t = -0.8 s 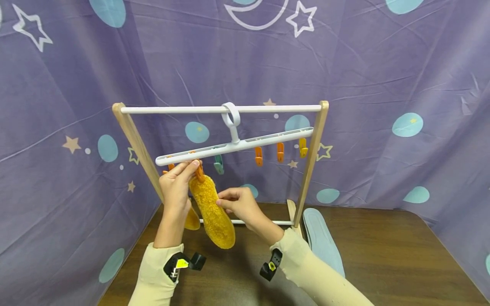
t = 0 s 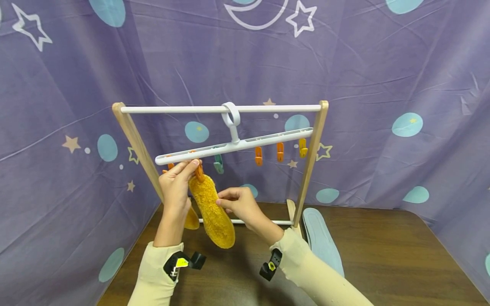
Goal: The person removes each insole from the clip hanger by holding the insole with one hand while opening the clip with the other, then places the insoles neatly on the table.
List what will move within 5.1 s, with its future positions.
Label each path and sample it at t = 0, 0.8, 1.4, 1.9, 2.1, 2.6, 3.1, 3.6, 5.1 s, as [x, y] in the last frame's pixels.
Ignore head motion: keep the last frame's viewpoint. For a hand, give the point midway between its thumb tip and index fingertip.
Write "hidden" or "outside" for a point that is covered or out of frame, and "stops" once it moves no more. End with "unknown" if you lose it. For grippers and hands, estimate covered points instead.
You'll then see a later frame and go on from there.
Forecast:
yellow fleece insole: [213, 212] [214, 213] [221, 213] [230, 213] [236, 212] [249, 210] [264, 209] [275, 207] [295, 210]
right hand: [210, 200] [211, 201] [220, 201] [230, 203] [236, 202] [251, 200] [267, 198] [278, 198] [297, 200]

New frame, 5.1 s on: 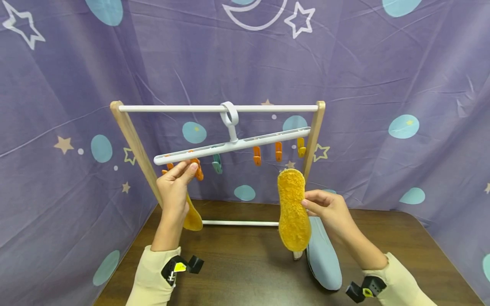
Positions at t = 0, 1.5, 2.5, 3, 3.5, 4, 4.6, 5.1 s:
yellow fleece insole: [293, 210] [311, 213] [325, 224] [326, 232] [325, 237] stops
right hand: [295, 200] [314, 201] [324, 208] [322, 216] [320, 220] stops

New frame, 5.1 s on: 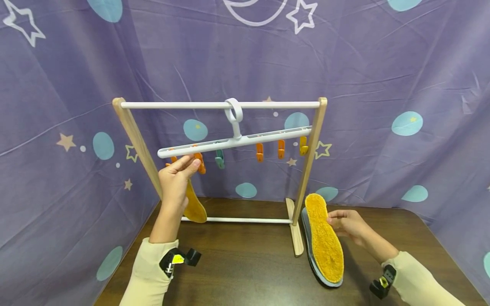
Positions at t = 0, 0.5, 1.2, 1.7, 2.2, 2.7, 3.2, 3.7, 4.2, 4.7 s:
right hand: [319, 221] [318, 222] [317, 226] [317, 226] [316, 227] [317, 227] [317, 228] [318, 229] stops

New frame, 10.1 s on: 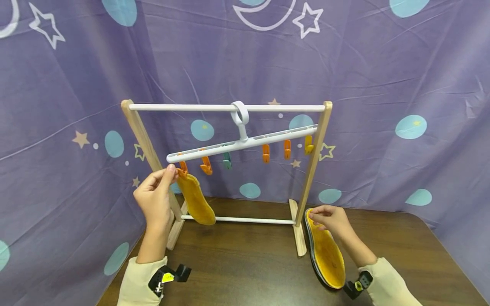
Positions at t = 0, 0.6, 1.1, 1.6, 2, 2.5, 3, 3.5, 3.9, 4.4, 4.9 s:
yellow fleece insole: [194, 199] [194, 199] [194, 199] [194, 202] [197, 206] [195, 209] stops
left hand: [168, 167] [169, 169] [173, 170] [176, 170] [178, 173] [177, 176] [178, 176] [176, 174] [174, 172] [173, 168] [173, 165]
right hand: [304, 215] [269, 195] [241, 190] [220, 194] [210, 199] [199, 203] [199, 205] [199, 206] [197, 205] stops

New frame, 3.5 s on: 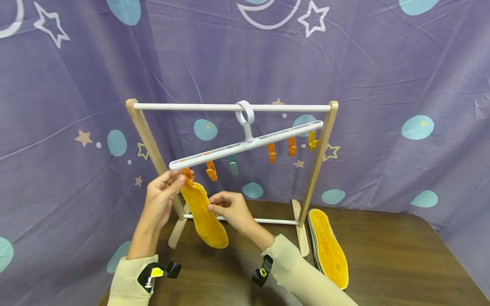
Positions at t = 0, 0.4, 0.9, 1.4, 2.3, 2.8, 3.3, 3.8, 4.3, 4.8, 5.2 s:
left hand: [180, 173] [178, 171] [177, 167] [177, 164] stops

